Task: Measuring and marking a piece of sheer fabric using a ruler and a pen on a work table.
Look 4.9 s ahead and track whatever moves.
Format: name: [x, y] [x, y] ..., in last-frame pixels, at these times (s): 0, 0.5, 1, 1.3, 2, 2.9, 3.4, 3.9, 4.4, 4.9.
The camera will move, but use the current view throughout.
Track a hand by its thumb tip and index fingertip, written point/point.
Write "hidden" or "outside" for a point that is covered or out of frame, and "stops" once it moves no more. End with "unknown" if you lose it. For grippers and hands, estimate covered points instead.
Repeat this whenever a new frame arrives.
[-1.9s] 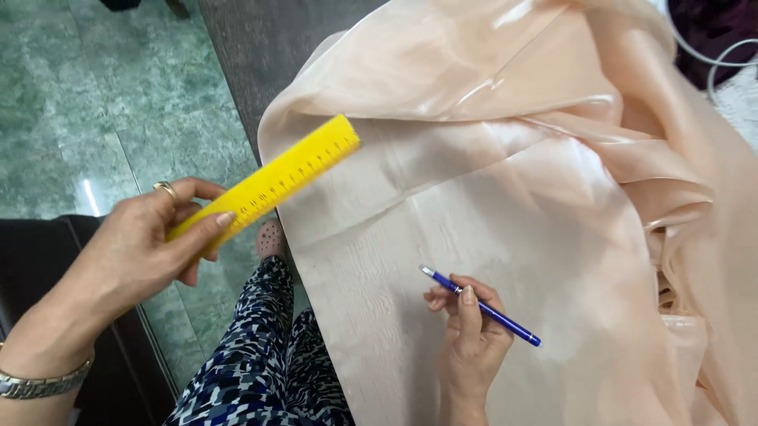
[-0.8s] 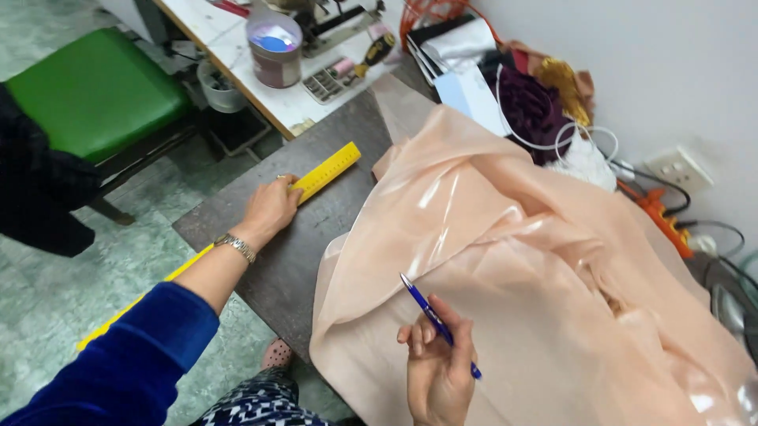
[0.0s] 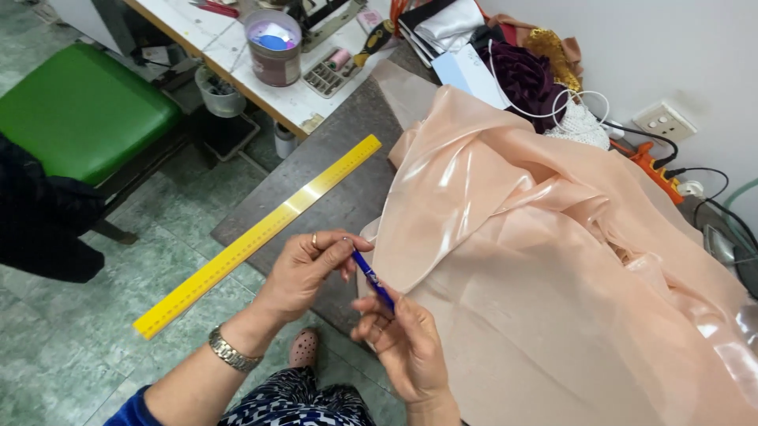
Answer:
yellow ruler: [270, 225] [270, 225] [270, 225] [270, 225] [270, 225] [270, 225] [270, 225] [270, 225] [258, 215] [274, 303]
blue pen: [378, 285] [304, 394] outside [64, 370] [21, 308] [54, 305] [119, 343] [221, 412] outside outside
left hand: [353, 246]/[369, 247] [290, 347]/[303, 349] [109, 390]/[138, 410] [43, 320]/[77, 321] outside/[8, 217] [9, 242]/[48, 248] [112, 283]/[135, 291] [204, 312]/[218, 292] [199, 249]/[191, 259] outside
right hand: [399, 301]/[369, 288] [300, 404]/[285, 389] outside [89, 367]/[54, 373] [39, 320]/[43, 320] [64, 312]/[79, 313] [117, 348]/[111, 353] [213, 423]/[209, 421] outside outside

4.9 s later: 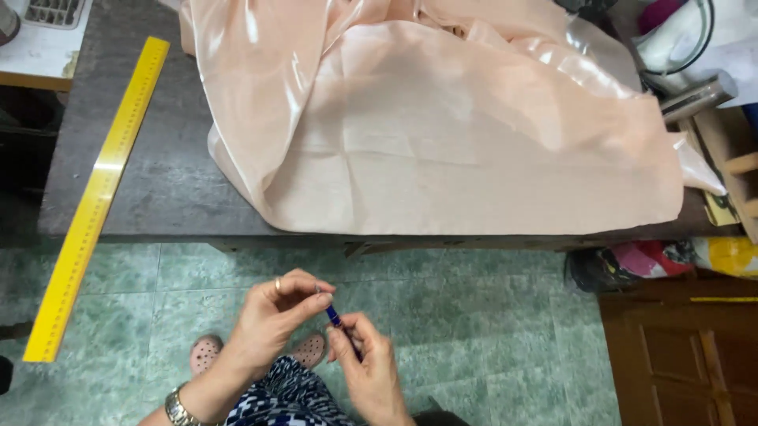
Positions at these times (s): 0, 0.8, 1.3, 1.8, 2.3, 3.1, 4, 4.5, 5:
yellow ruler: [102, 183] hidden hidden hidden [396, 190] [502, 207] [495, 219] [480, 221] [471, 220]
blue pen: [340, 327] [413, 297] [429, 218] [409, 188] [489, 203] [610, 240] [601, 242] [601, 239] [595, 236]
right hand: [332, 331]/[331, 335] [409, 305]/[391, 301] [436, 212]/[416, 196] [395, 179]/[380, 189] [470, 210]/[464, 203] [577, 237]/[592, 233] [577, 237]/[585, 236] [579, 233]/[581, 232] [575, 233]/[576, 229]

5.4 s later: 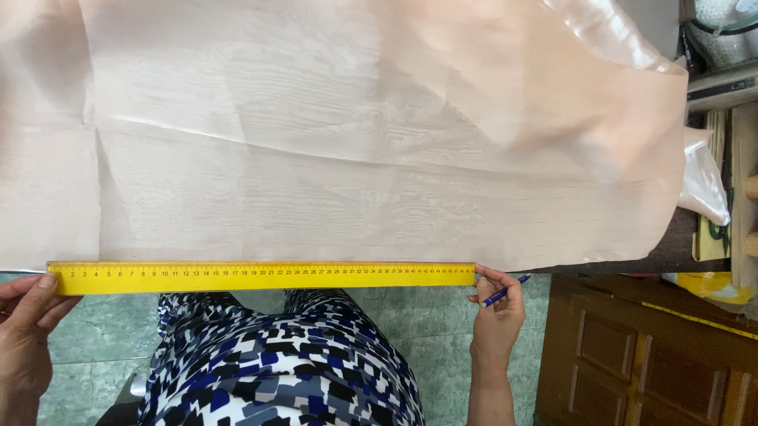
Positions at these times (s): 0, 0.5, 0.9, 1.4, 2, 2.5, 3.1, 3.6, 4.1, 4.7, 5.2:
yellow ruler: [270, 277] [268, 274] [271, 273] [296, 272] [296, 271] [290, 272] [288, 272] [289, 271] [289, 269] [274, 271] [271, 271]
left hand: [47, 276]/[43, 278] [48, 273]/[41, 277] [46, 273]/[37, 279] [60, 275]/[50, 279] [67, 271]/[56, 276] [68, 272]/[56, 279] [62, 273]/[51, 280] [64, 271]/[53, 278] [65, 269]/[54, 278] [117, 282]/[112, 270] [142, 292]/[150, 278]
right hand: [482, 282]/[485, 273] [476, 282]/[480, 270] [474, 281]/[477, 270] [475, 277]/[474, 267] stops

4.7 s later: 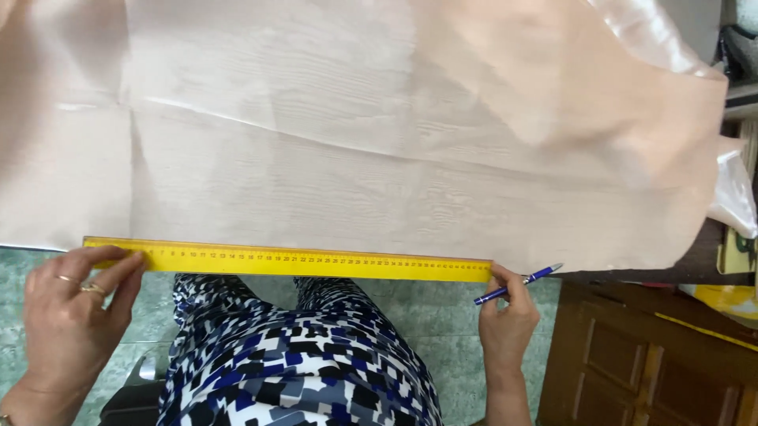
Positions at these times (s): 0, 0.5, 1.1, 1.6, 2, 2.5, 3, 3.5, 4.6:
blue pen: [518, 284] [522, 287] [527, 293] [525, 293] [525, 291] [523, 290] [518, 291] [281, 213] [108, 226]
left hand: [141, 266]/[138, 254] [166, 278]/[174, 265] [166, 275]/[172, 266] [166, 276]/[171, 263] [167, 272]/[171, 261] [168, 269]/[172, 259] [168, 269]/[173, 261] [147, 277]/[165, 264] [156, 272]/[164, 261]
right hand: [493, 281]/[493, 267] [496, 281]/[496, 267] [505, 283]/[501, 272] [504, 282]/[499, 272] [502, 280]/[498, 272] [499, 280]/[495, 273] [501, 281]/[497, 272] [258, 210]/[239, 207] [74, 235]/[75, 229]

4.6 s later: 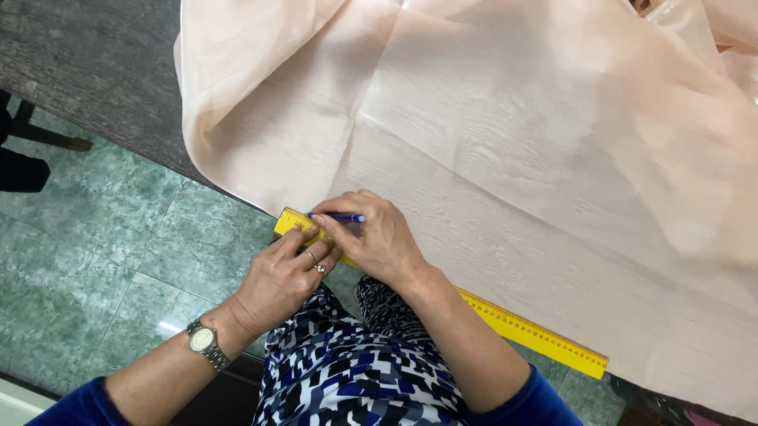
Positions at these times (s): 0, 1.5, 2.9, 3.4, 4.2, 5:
yellow ruler: [436, 292] [430, 284] [435, 279] [431, 278] [421, 277] [422, 279]
blue pen: [335, 218] [469, 309] [444, 253] [464, 258] [604, 333] [579, 389]
left hand: [329, 261]/[335, 254] [304, 256]/[334, 242] [416, 294]/[418, 289] [413, 295]/[417, 290] [397, 283]/[426, 282] [385, 287]/[425, 284]
right hand: [315, 218]/[312, 212] [453, 314]/[452, 301] [428, 247]/[422, 242] [451, 251]/[442, 250] [592, 322]/[577, 318] [552, 362]/[573, 341]

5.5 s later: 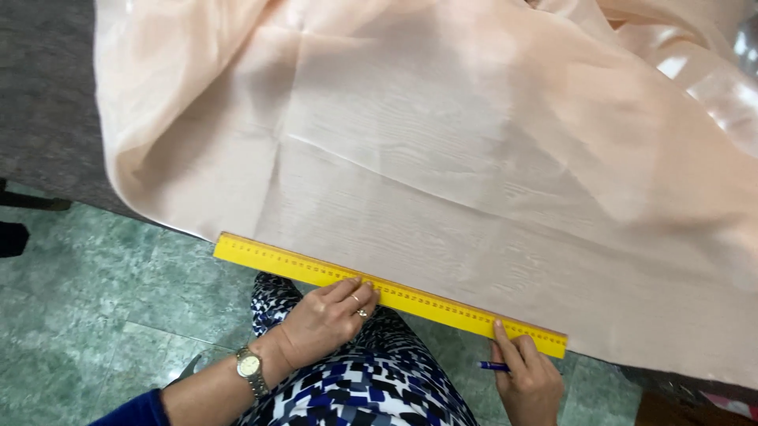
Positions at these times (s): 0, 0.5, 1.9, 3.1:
yellow ruler: [388, 295] [395, 295] [354, 294] [403, 294]
blue pen: [503, 367] [507, 361] [627, 386] [618, 373]
left hand: [357, 305]/[376, 295] [209, 248]/[207, 254] [202, 250]/[202, 249] [231, 237]/[227, 242]
right hand: [492, 347]/[497, 320] [497, 341]/[500, 322] [606, 358]/[610, 348] [592, 345]/[597, 347]

